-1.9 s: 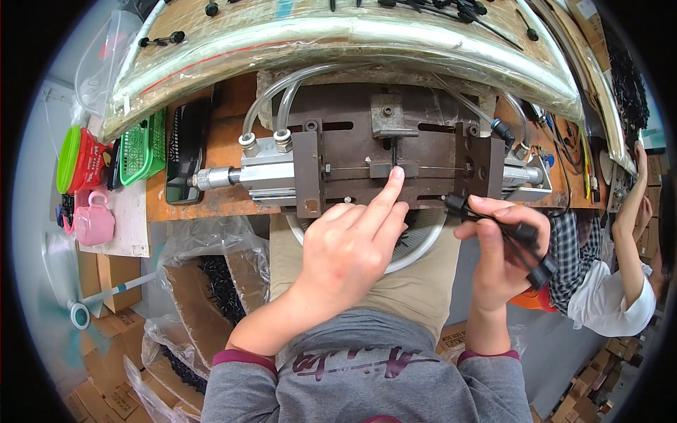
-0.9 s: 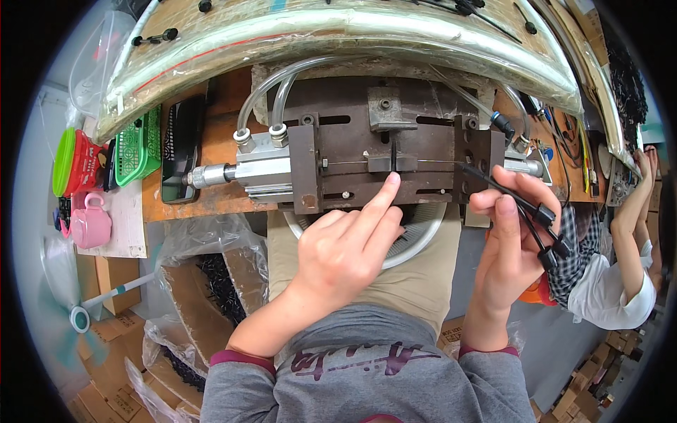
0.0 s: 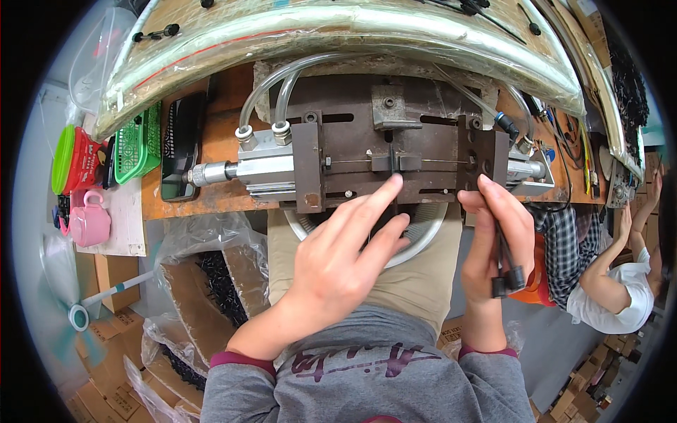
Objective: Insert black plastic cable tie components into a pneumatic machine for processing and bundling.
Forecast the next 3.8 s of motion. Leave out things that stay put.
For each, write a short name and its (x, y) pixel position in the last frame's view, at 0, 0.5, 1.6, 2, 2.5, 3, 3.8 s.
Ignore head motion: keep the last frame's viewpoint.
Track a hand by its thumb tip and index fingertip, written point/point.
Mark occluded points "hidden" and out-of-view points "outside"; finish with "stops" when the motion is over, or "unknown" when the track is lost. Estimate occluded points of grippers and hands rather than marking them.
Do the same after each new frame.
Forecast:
bunch of black plastic ties: (504, 249) (466, 255) hidden hidden hidden hidden hidden
black plastic tie: hidden hidden (448, 190) (398, 162) (393, 171) hidden hidden
black plastic tie: hidden hidden hidden hidden (326, 14) (389, 162) (396, 152)
left hand: (395, 242)/(402, 218) (422, 273)/(431, 232) (416, 55)/(410, 20) outside (353, 98)/(370, 21) (384, 240)/(398, 211) (391, 222)/(396, 204)
right hand: (472, 212)/(480, 191) (457, 219)/(468, 193) (423, 230)/(434, 213) (398, 222)/(400, 204) (419, 73)/(438, 35) outside outside

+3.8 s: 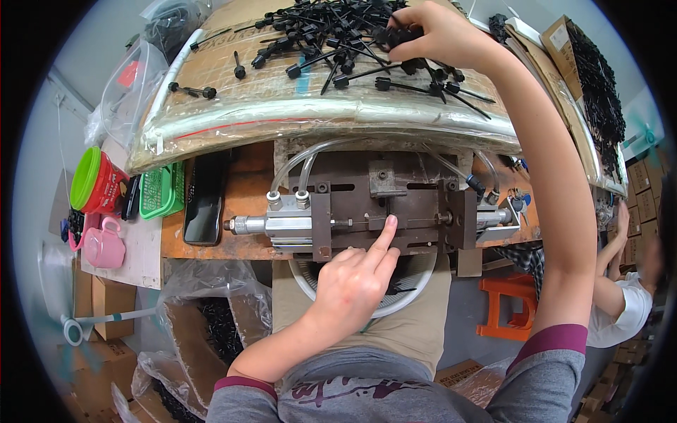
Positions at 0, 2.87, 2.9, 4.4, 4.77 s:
bunch of black plastic ties: (400, 37) (486, 247) (486, 247) (489, 251) (444, 287)
left hand: (385, 271)/(389, 256) (387, 285)/(388, 266) (388, 282)/(388, 264) (377, 275)/(385, 261) (419, 303)/(420, 268)
right hand: (397, 58)/(407, 44) (492, 238)/(491, 229) (491, 238)/(490, 229) (477, 249)/(488, 228) (433, 272)/(439, 252)

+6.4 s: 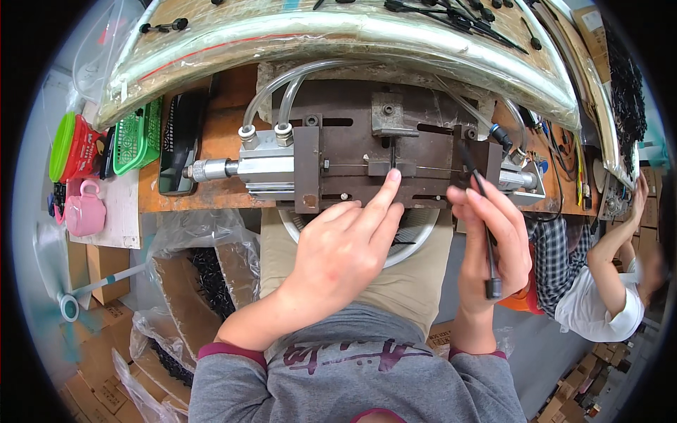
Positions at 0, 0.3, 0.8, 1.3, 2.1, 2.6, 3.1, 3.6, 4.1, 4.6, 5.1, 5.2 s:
bunch of black plastic ties: hidden hidden hidden hidden hidden (463, 17) (450, 20) (426, 5) outside (453, 221) (494, 207) (504, 203)
black plastic tie: hidden hidden (495, 186) (448, 205) (396, 182) hidden hidden hidden hidden hidden hidden hidden
black plastic tie: hidden hidden hidden hidden (365, 47) (395, 168) (395, 160) (391, 159) (395, 179) hidden hidden hidden
black plastic tie: hidden hidden hidden hidden hidden hidden hidden hidden hidden hidden (429, 218) (433, 235)
left hand: (384, 232)/(393, 208) (405, 257)/(416, 217) (381, 234)/(392, 214) (394, 195)/(407, 167) (374, 113)/(375, 65) (382, 244)/(387, 221) (387, 227)/(390, 210) (384, 225)/(387, 209) (400, 257)/(406, 225) (410, 226)/(413, 178) (399, 266)/(412, 238) (400, 286)/(411, 259)
right hand: (465, 205)/(477, 185) (464, 211)/(468, 184) (453, 206)/(492, 156) (431, 237)/(446, 215) (419, 131)/(438, 100) outside (466, 26)/outside (446, 15)/outside outside (421, 222)/(426, 175) (452, 208)/(470, 198) (479, 199)/(490, 189)

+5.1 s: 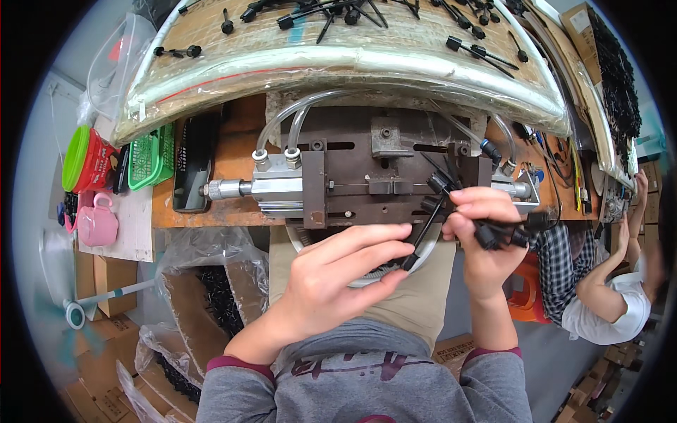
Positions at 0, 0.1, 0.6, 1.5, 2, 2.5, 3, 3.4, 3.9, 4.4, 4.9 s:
bunch of black plastic ties: (487, 217) (496, 212) (494, 205) (490, 203) (495, 230) (450, 247) (490, 214) (479, 222) (506, 213) (483, 255) (440, 243)
black plastic tie: (425, 231) (429, 245) (391, 186) hidden hidden hidden hidden hidden hidden hidden hidden
black plastic tie: hidden hidden hidden (420, 272) (391, 185) (390, 223) hidden hidden hidden hidden hidden
black plastic tie: hidden hidden hidden hidden hidden (424, 249) (392, 181) (393, 188) hidden hidden hidden
black plastic tie: hidden hidden hidden hidden hidden hidden hidden hidden (419, 256) (390, 182) (387, 221)
left hand: (399, 276)/(410, 249) (401, 294)/(410, 268) (385, 244)/(392, 224) (399, 322)/(415, 299) (387, 243)/(392, 222) (407, 290)/(411, 264) (384, 244)/(390, 226) (397, 255)/(404, 237) (400, 309)/(412, 284) (388, 245)/(392, 224) (416, 283)/(420, 254)
right hand: (446, 220)/(461, 210) (470, 210)/(480, 200) (498, 202)/(492, 198) (494, 201)/(488, 192) (463, 226)/(481, 212) (429, 243)/(439, 223) (476, 211)/(474, 198) (472, 220)/(460, 213) (507, 208)/(495, 194) (460, 223)/(466, 202) (415, 242)/(419, 212)

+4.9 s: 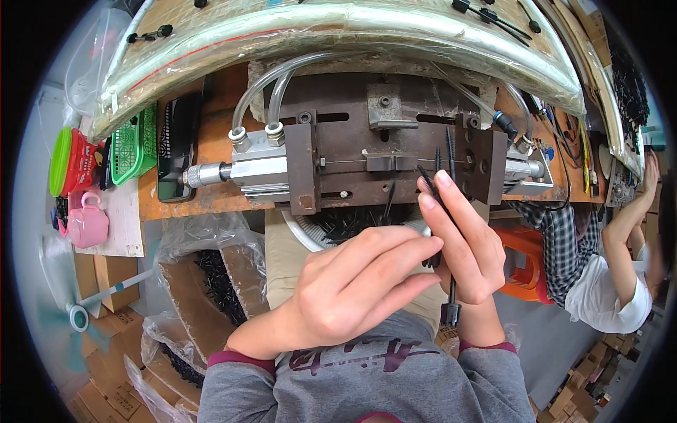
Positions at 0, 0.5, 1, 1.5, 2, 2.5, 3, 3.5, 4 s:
bunch of black plastic ties: (449, 227) (501, 224) (472, 219) (448, 208) (501, 201) (496, 212) hidden hidden hidden
black plastic tie: (435, 217) (394, 162) (393, 176) hidden hidden hidden hidden hidden hidden
black plastic tie: hidden hidden hidden (430, 198) (407, 183) (393, 159) hidden hidden hidden
black plastic tie: hidden hidden hidden hidden (478, 166) (474, 186) (402, 184) (392, 163) hidden
black plastic tie: hidden hidden (500, 237) (486, 231) (510, 229) (505, 243) (488, 255) (495, 251) (382, 162)
left hand: (422, 273)/(427, 243) (388, 232)/(395, 208) (429, 255)/(442, 226) (421, 253)/(431, 226) (396, 258)/(412, 224) (388, 230)/(394, 204) (391, 248)/(403, 220) (410, 244)/(412, 210) (380, 238)/(388, 216)
right hand: (420, 226)/(426, 194) (471, 203)/(485, 178) (465, 210)/(459, 167) (452, 205)/(432, 162) (518, 194)/(500, 143) (518, 214)/(492, 170) (501, 236)/(451, 182) (467, 210)/(470, 182) outside

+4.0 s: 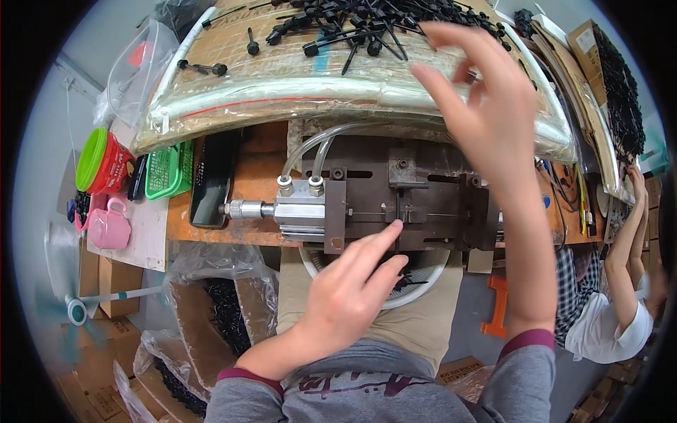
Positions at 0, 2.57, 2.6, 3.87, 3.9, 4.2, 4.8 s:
left hand: (393, 278)/(401, 260) outside outside outside outside outside outside
right hand: (423, 74)/(430, 38) (446, 240)/(425, 192) (444, 238)/(424, 191) (428, 206)/(416, 164) (426, 206)/(415, 163) (466, 186)/(457, 145) (610, 191)/(612, 187)

